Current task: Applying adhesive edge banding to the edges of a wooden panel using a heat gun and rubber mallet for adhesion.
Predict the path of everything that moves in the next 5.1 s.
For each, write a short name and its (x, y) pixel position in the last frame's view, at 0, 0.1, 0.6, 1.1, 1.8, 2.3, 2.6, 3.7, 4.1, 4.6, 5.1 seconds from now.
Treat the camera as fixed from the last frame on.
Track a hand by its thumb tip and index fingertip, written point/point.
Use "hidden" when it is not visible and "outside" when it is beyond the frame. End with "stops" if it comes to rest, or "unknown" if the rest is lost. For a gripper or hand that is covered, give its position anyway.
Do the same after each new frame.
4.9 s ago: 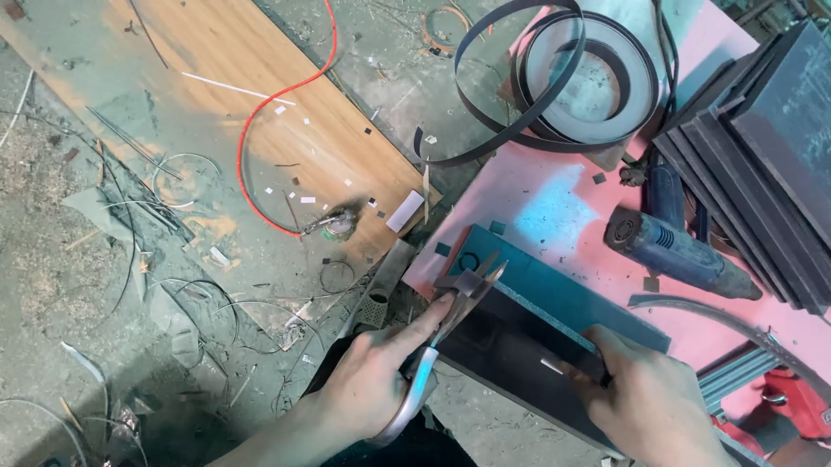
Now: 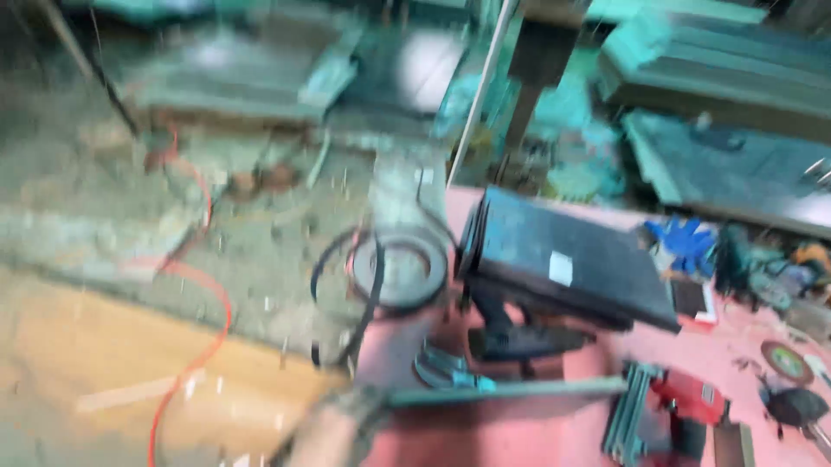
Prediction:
dark wooden panel with white label: hidden (497, 409) (478, 395) (453, 363) (435, 363) (448, 379) (454, 386) (472, 388) (466, 395) (449, 390) (447, 394)
cut strip of dark edge banding: hidden (691, 348) (477, 388) (390, 414) (359, 412) (375, 438) (376, 449) (425, 428) (432, 423) (445, 403) (439, 414)
right hand: (711, 338)/(658, 333) (637, 358)/(600, 358) (370, 383)/(365, 398) (356, 409)/(349, 418) (368, 410)/(354, 431) (389, 417)/(381, 428) (389, 433)/(398, 449) (440, 432)/(439, 441) (463, 431)/(474, 439) (474, 409)/(451, 404) (453, 418)/(441, 423)

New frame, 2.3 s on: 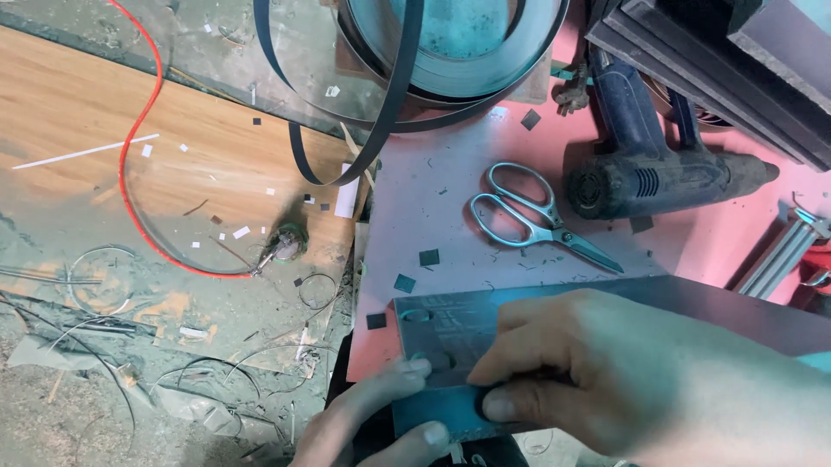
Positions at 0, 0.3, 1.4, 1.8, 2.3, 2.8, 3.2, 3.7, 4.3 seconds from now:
dark wooden panel with white label: (610, 318) (609, 315) (647, 325) (637, 341) (620, 353) (598, 337) (600, 333) (618, 340) (629, 347)
cut strip of dark edge banding: (452, 409) (449, 410) (547, 394) (563, 392) (613, 388) (586, 387) (580, 383) (651, 389) (649, 395)
left hand: (437, 438)/(427, 378) (439, 432)/(423, 382) (552, 413)/(555, 397) (531, 424)/(552, 403) (559, 425)/(579, 395) (552, 401)/(568, 378) (537, 391)/(540, 368) (695, 417)/(713, 394) (690, 423)/(702, 396)
right hand: (491, 407)/(469, 408) (484, 416)/(500, 441) (571, 397)/(558, 392) (607, 389)/(618, 392) (665, 393)/(595, 346) (613, 397)/(565, 367) (621, 391)/(573, 364) (703, 396)/(644, 377) (716, 397)/(666, 385)

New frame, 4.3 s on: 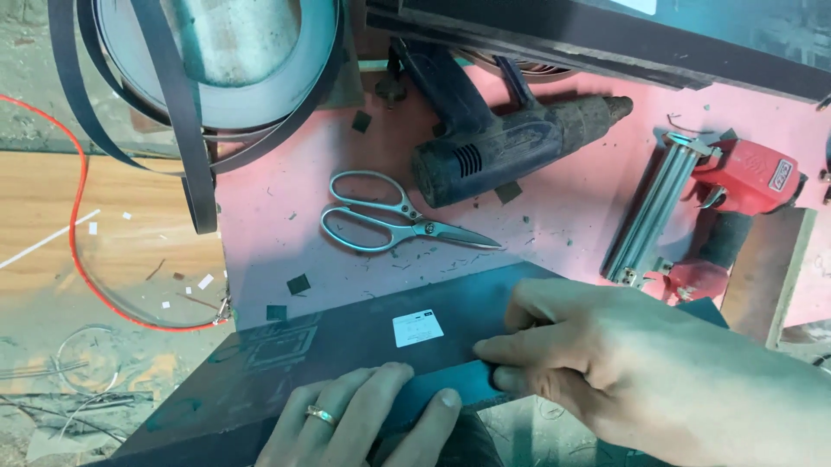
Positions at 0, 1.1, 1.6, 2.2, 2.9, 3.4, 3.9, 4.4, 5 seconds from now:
dark wooden panel with white label: (409, 348) (441, 329) (438, 326) (463, 324) (382, 372) (383, 394) (396, 391) (366, 407) (408, 400)
cut strip of dark edge banding: (428, 393) (525, 354) (518, 353) (524, 348) (374, 367) (383, 388) (397, 382) (369, 389) (420, 392)
left hand: (450, 418)/(455, 388) (567, 369)/(576, 348) (542, 365)/(514, 342) (559, 387)/(566, 335) (497, 343)/(549, 298) (473, 369)/(488, 331) (180, 462)/(169, 444) outside (342, 253)/(358, 215)
right hand: (510, 374)/(470, 372) (612, 339)/(563, 323) (661, 317)/(616, 318) (685, 311)/(637, 311) (655, 342)/(635, 288) (645, 371)/(622, 329) (597, 358)/(609, 315) (625, 359)/(642, 312) (294, 416)/(276, 414)

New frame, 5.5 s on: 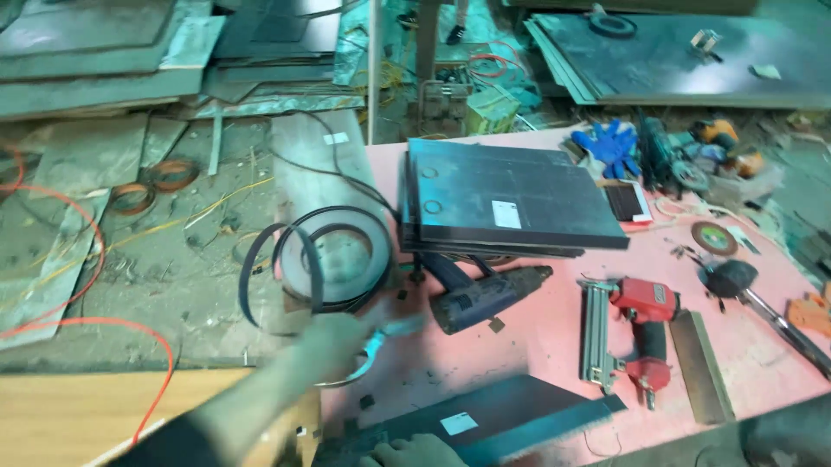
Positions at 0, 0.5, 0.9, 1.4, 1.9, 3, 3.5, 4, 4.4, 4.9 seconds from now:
silver scissors: (371, 342) outside outside outside outside hidden hidden outside outside (161, 461)
dark wooden panel with white label: (444, 460) outside outside outside outside hidden (515, 347) (391, 404) (352, 396) (337, 371)
cut strip of dark edge banding: outside outside outside outside outside hidden hidden (369, 361) (336, 362) (323, 346)
left hand: (364, 345)/(373, 329) outside outside outside outside unknown

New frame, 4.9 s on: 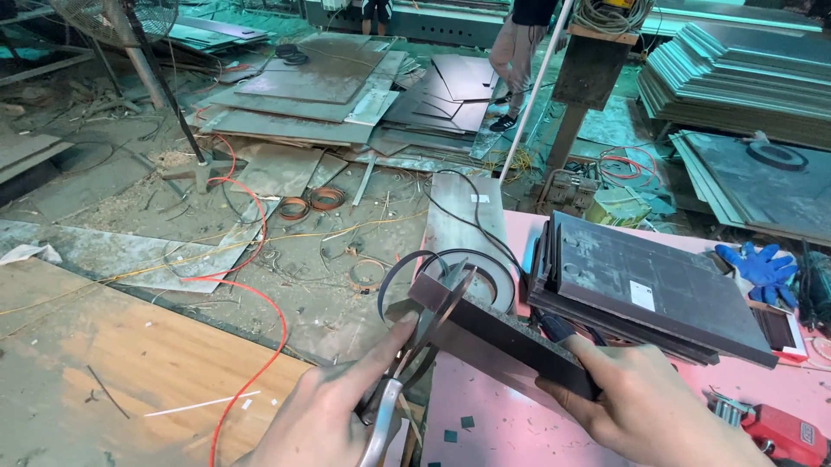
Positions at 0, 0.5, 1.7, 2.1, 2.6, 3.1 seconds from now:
silver scissors: (404, 363) (391, 368) (483, 405) stops
dark wooden panel with white label: (513, 357) (541, 372) (656, 464) outside outside outside
cut strip of dark edge banding: (506, 335) (535, 334) outside outside outside outside
left hand: (382, 418)/(410, 315) (386, 404)/(410, 344) outside outside outside/(464, 462) outside/(442, 453)
right hand: (548, 390)/(562, 365) (564, 384)/(580, 367) (557, 427)/(555, 425) outside outside outside

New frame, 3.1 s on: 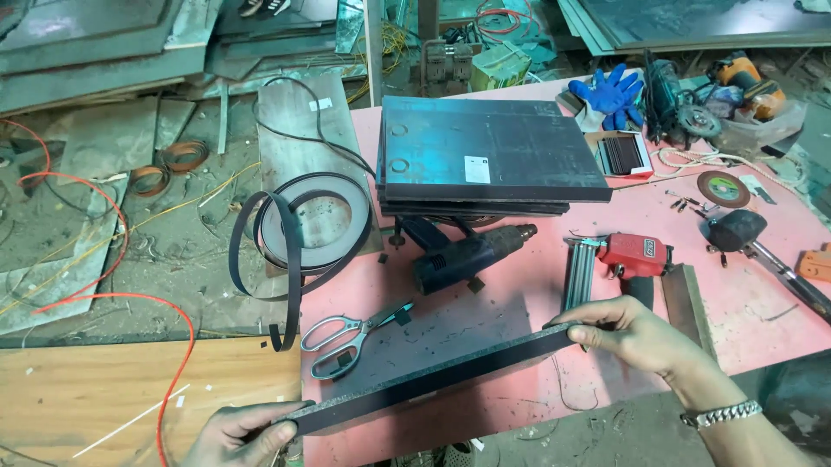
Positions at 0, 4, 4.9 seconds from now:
dark wooden panel with white label: (432, 376) (642, 286) (757, 277)
black rubber mallet: (749, 244) (749, 244) (532, 256)
left hand: (292, 430)/(306, 405) (586, 323)/(584, 313) (620, 250)/(629, 263)
right hand: (570, 335)/(553, 324) (742, 175)/(722, 173) (669, 316)/(641, 279)

